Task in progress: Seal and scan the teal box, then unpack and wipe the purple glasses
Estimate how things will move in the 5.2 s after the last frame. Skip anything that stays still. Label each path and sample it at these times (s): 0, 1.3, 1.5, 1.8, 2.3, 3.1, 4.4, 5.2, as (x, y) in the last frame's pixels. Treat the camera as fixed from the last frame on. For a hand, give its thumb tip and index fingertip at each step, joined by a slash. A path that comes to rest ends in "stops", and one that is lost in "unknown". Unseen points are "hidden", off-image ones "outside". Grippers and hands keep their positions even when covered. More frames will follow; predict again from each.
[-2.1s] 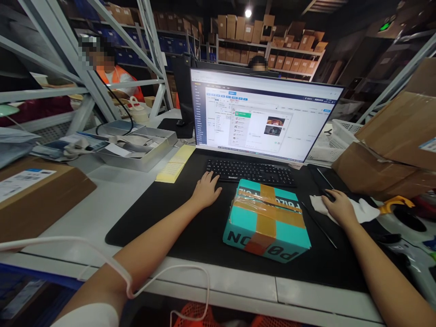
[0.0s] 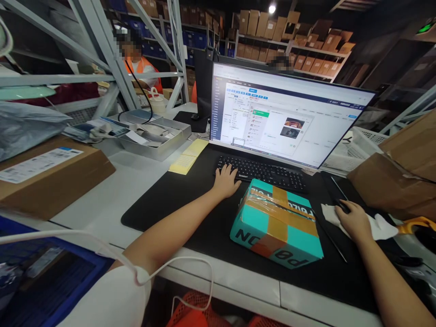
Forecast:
crumpled white tissue: (383, 227) (383, 227) (383, 227) (383, 227) (383, 227) (383, 227) (366, 217) outside
right hand: (336, 205)/(337, 202) (335, 207)/(335, 201) (336, 207)/(336, 201) (336, 207)/(336, 200) (335, 206)/(336, 201) (335, 206)/(336, 201) (370, 217)/(374, 213) outside

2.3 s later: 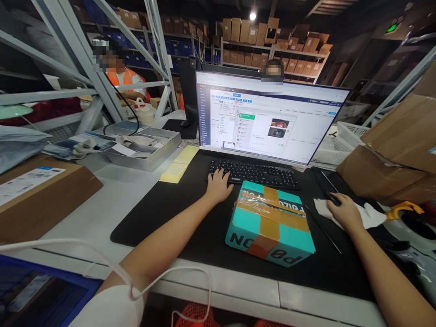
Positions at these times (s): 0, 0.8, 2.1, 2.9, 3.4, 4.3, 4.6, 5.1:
crumpled white tissue: (373, 216) (373, 216) (356, 207) (420, 218) (406, 225) hidden hidden hidden
right hand: (328, 200)/(328, 195) (328, 200)/(328, 195) (360, 207)/(364, 203) (429, 205)/(434, 210) (370, 198)/(372, 198) (329, 200)/(331, 194) stops

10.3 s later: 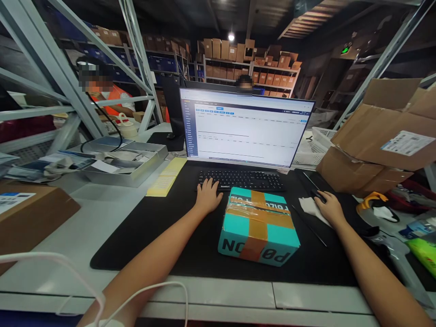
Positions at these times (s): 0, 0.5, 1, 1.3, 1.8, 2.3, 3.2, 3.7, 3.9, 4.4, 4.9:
teal taped box: (258, 226) (258, 226) (258, 226) (258, 226) (258, 226) (258, 226) (258, 226) (258, 226) (258, 232) (246, 222) (200, 205)
gray barcode scanner: (397, 256) (397, 256) (397, 256) (397, 256) (397, 256) (397, 256) (397, 256) (397, 256) (418, 273) outside (337, 316)
left hand: (220, 192)/(217, 182) (220, 192)/(217, 182) (220, 192)/(217, 182) (220, 192)/(217, 182) (220, 192)/(217, 182) (220, 192)/(217, 182) (221, 193)/(217, 182) (257, 192)/(257, 175) (299, 253)/(300, 225) (270, 229)/(269, 223) (181, 198)/(183, 195)
right hand: (315, 197)/(315, 192) (315, 197)/(314, 192) (315, 197)/(315, 192) (315, 197)/(315, 192) (315, 197)/(315, 192) (315, 197)/(315, 192) (378, 186)/(368, 178) unknown

